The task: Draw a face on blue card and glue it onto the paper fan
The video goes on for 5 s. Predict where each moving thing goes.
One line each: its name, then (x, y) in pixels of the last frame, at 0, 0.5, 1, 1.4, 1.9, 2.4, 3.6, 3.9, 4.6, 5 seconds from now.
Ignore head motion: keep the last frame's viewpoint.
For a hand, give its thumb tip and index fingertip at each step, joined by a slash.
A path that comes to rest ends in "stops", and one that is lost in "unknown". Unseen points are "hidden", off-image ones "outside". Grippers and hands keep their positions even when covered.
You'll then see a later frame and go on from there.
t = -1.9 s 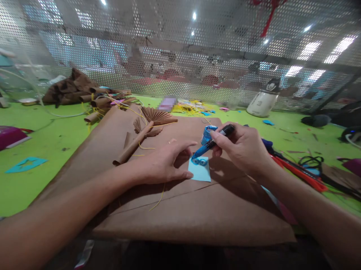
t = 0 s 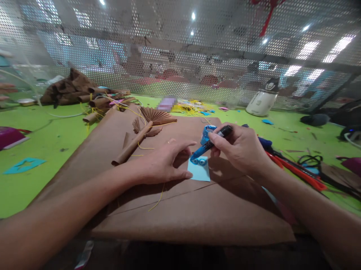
blue and black marker pen: (211, 143) (211, 143) (213, 141) (215, 141) (212, 144) (212, 144) (213, 141) (212, 141) (228, 131) (240, 117)
right hand: (207, 135)/(211, 139) (208, 134)/(211, 138) (209, 133)/(213, 137) (213, 131)/(217, 138) (209, 135)/(214, 139) (210, 136)/(214, 141) (211, 133)/(216, 140) (210, 133)/(214, 139) (227, 118)/(231, 129) (244, 105)/(246, 114)

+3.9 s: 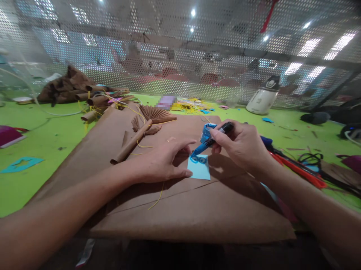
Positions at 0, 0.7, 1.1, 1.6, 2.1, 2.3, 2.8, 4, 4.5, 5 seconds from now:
blue and black marker pen: (212, 140) (228, 129) (240, 115) (233, 116) (228, 118) (222, 119) (239, 113) (224, 136) (216, 137) (212, 138)
right hand: (210, 131)/(214, 137) (227, 116)/(232, 127) (245, 103)/(246, 112) (233, 106)/(238, 111) (229, 107)/(233, 116) (216, 114)/(222, 122) (244, 101)/(245, 108) (221, 123)/(229, 135) (214, 125)/(222, 135) (210, 128)/(215, 136)

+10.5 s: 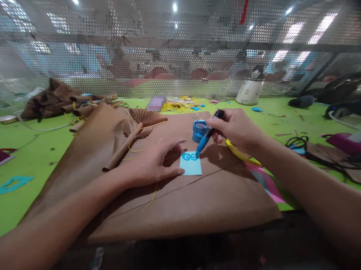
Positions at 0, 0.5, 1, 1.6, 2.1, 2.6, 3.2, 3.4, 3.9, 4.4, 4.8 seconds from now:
blue and black marker pen: (210, 132) (208, 133) (209, 133) (208, 133) (223, 106) (213, 113) (221, 108) (232, 105) (206, 133) stops
right hand: (207, 122)/(215, 131) (205, 123)/(212, 133) (206, 121)/(212, 132) (203, 124)/(212, 135) (227, 92)/(230, 102) (209, 106)/(215, 112) (222, 98)/(225, 104) (234, 94)/(236, 99) (202, 124)/(209, 132) stops

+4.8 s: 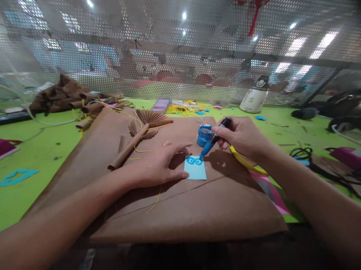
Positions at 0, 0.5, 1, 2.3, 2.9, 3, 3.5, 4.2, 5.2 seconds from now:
blue and black marker pen: (215, 138) (213, 138) (214, 138) (216, 138) (216, 138) (218, 139) (218, 139) (217, 139) (235, 113)
right hand: (211, 128)/(217, 137) (209, 129)/(217, 138) (210, 129)/(218, 139) (213, 129)/(221, 140) (214, 130)/(220, 139) (215, 130)/(223, 139) (214, 131)/(222, 139) (213, 131)/(222, 140) (239, 102)/(242, 109)

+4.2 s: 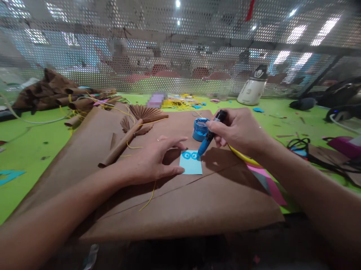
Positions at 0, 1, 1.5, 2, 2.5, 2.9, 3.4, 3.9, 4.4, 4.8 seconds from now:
blue and black marker pen: (212, 133) (231, 104) (214, 114) (219, 128) (211, 131) stops
right hand: (208, 124)/(217, 133) (234, 93)/(237, 99) (209, 108)/(216, 113) (215, 117)/(221, 123) (206, 122)/(216, 132) (206, 123)/(217, 132) (205, 123)/(217, 132) (206, 122)/(218, 132) (206, 122)/(217, 132) (205, 125)/(216, 134)

